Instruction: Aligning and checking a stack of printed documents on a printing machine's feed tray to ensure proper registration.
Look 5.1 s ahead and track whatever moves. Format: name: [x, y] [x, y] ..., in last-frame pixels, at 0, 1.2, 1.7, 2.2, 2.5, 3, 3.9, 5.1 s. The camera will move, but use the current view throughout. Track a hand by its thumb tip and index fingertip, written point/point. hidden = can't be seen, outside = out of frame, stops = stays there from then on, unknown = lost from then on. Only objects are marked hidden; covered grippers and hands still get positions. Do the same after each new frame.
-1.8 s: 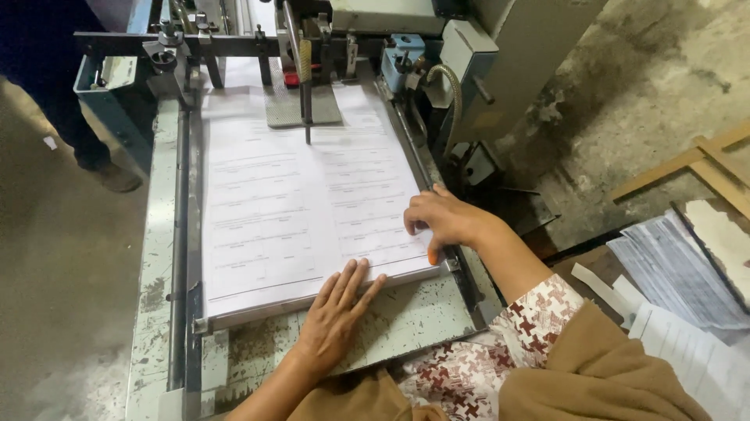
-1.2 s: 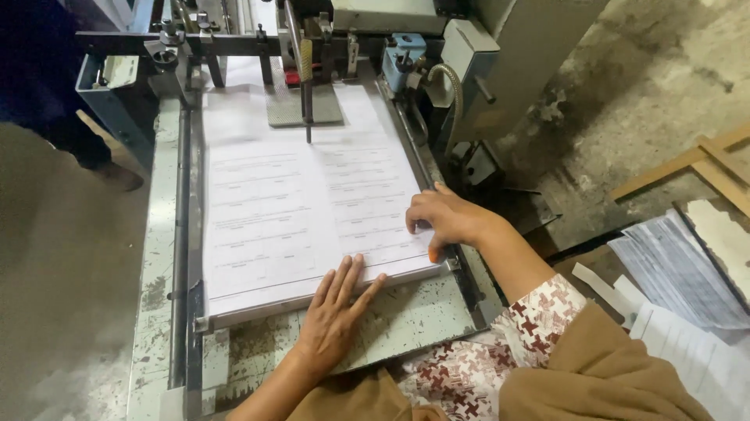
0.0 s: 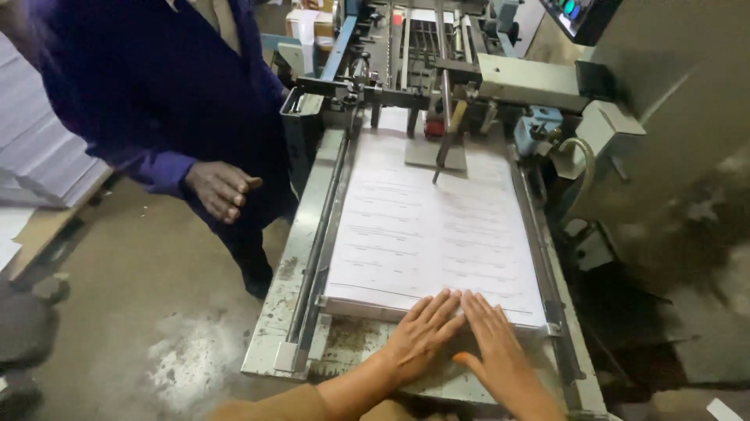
stack of printed paper sheets: [431, 222] [433, 229] [432, 224] [429, 219] [430, 233] [429, 248] [427, 253] [437, 242]
left hand: [461, 355]/[467, 309] [434, 335]/[461, 310] [436, 331]/[459, 308] [436, 314]/[456, 290] [444, 305]/[455, 282] [456, 311]/[454, 286] [456, 310]/[452, 286] [444, 308]/[456, 286]
right hand: [454, 356]/[462, 299] [468, 358]/[501, 307] [468, 353]/[498, 304] [461, 334]/[492, 297] [452, 335]/[471, 308] [470, 335]/[480, 324] [466, 337]/[479, 321] [460, 345]/[476, 315]

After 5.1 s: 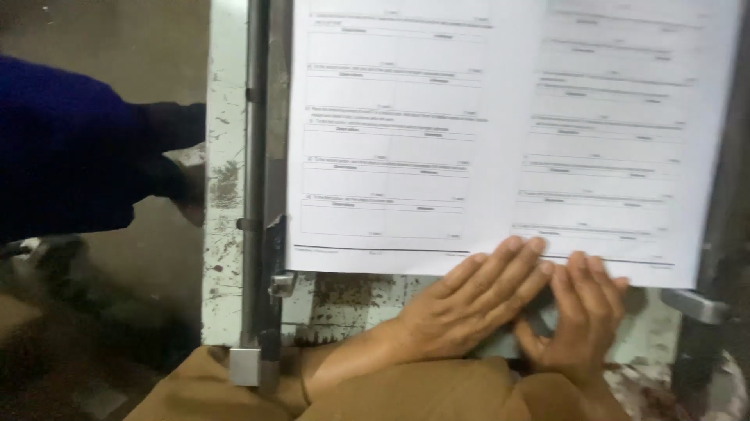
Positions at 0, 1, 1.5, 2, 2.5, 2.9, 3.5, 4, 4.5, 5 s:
stack of printed paper sheets: [510, 123] [573, 134] [557, 103] [538, 96] [533, 111] [533, 113] [532, 126] [530, 126] [529, 124] [528, 120]
left hand: [514, 301]/[551, 264] [512, 330]/[586, 322] [513, 337]/[576, 319] [506, 343]/[574, 324] [499, 340]/[571, 321] [510, 345]/[570, 321] [517, 349]/[572, 317] [529, 348]/[572, 312] [523, 350]/[573, 313] [528, 346]/[573, 310]
right hand: [524, 315]/[563, 272] [545, 343]/[597, 329] [542, 343]/[588, 325] [533, 339]/[580, 320] [538, 337]/[581, 320] [538, 334]/[579, 316] [536, 336]/[576, 311] [535, 329]/[576, 305] stops

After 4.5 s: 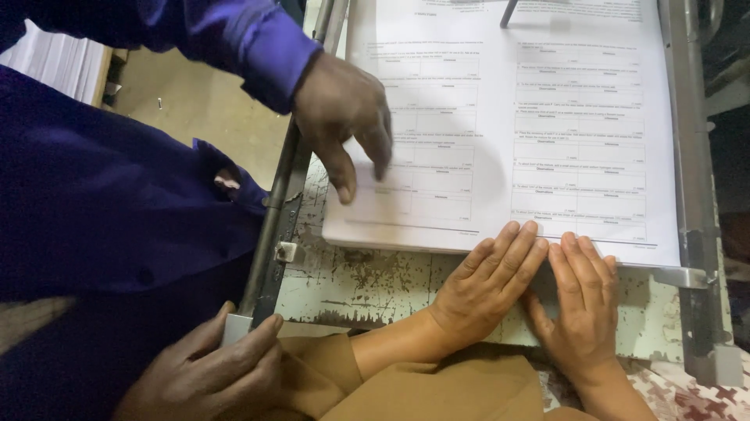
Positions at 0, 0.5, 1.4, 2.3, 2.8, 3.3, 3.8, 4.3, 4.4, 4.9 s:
stack of printed paper sheets: [502, 117] [501, 115] [521, 123] [501, 126] [507, 130] [507, 138] stops
left hand: [512, 276]/[545, 241] [517, 274]/[545, 241] [531, 353]/[554, 351] [527, 345]/[553, 348] [528, 347]/[550, 348] [421, 329]/[437, 298] [404, 276]/[411, 250] [402, 280]/[413, 254] [403, 277]/[408, 250] [400, 274]/[411, 248]

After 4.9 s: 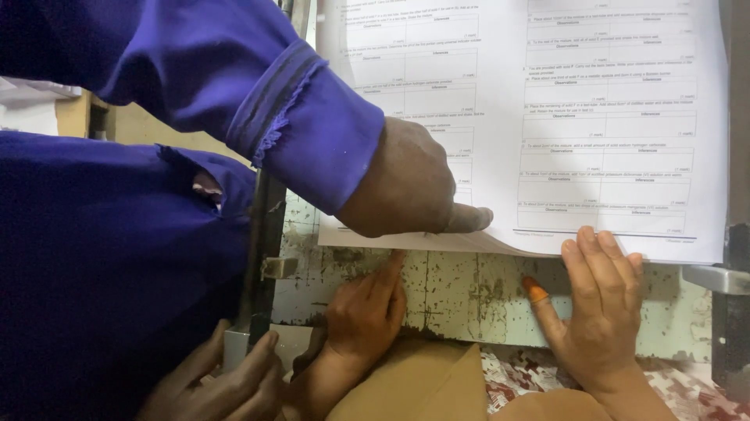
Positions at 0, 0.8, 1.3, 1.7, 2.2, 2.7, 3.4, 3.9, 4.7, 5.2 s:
stack of printed paper sheets: [511, 117] [512, 114] [509, 112] [515, 106] [528, 101] [549, 95] [557, 100] [560, 103] [553, 101] [538, 98]
left hand: [390, 277]/[399, 250] [393, 277]/[397, 248] [394, 279]/[399, 254] [396, 288]/[399, 260] [396, 294]/[402, 269] [399, 302]/[406, 273] [458, 324]/[482, 314] [381, 273]/[367, 229] [457, 284]/[456, 234] [518, 298]/[549, 231]
right hand: [537, 283]/[567, 246] [536, 284]/[568, 247] [534, 284]/[567, 248] [533, 296]/[570, 253] [538, 301]/[577, 265] [543, 308]/[579, 271] [539, 304]/[577, 268] [540, 305]/[578, 269] [537, 301]/[578, 270] [544, 298]/[588, 265]

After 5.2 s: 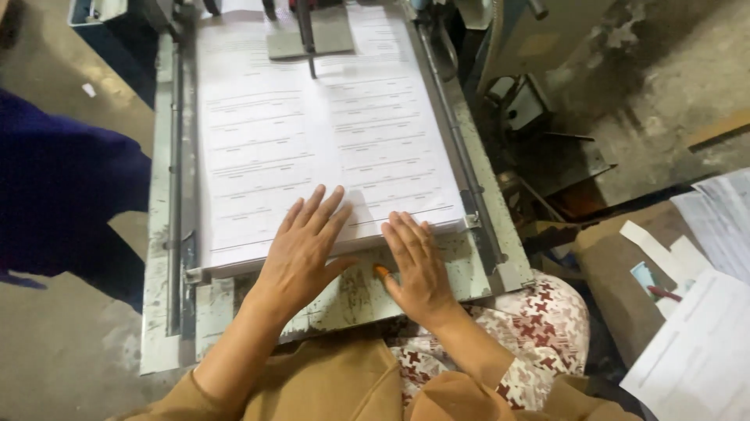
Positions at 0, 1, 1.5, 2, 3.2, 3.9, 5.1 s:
left hand: [354, 264]/[351, 208] [364, 204]/[358, 176] [353, 188]/[356, 172] [354, 186]/[356, 171] [349, 183]/[358, 174] [344, 197]/[355, 179] [368, 219]/[351, 189]
right hand: [381, 269]/[382, 225] [467, 246]/[490, 199] [547, 262]/[527, 292] [533, 292]/[539, 287] [517, 264]/[522, 244] [475, 256]/[504, 213] [466, 253]/[487, 209]

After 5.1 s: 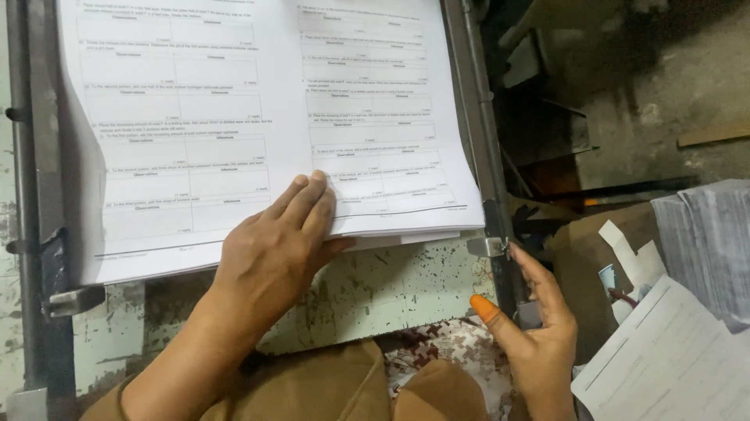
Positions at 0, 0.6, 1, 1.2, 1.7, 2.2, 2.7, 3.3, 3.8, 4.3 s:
stack of printed paper sheets: [281, 117] [283, 124] [285, 124] [286, 125] [286, 125] [288, 127] [290, 133] [288, 131] [286, 124] [289, 119]

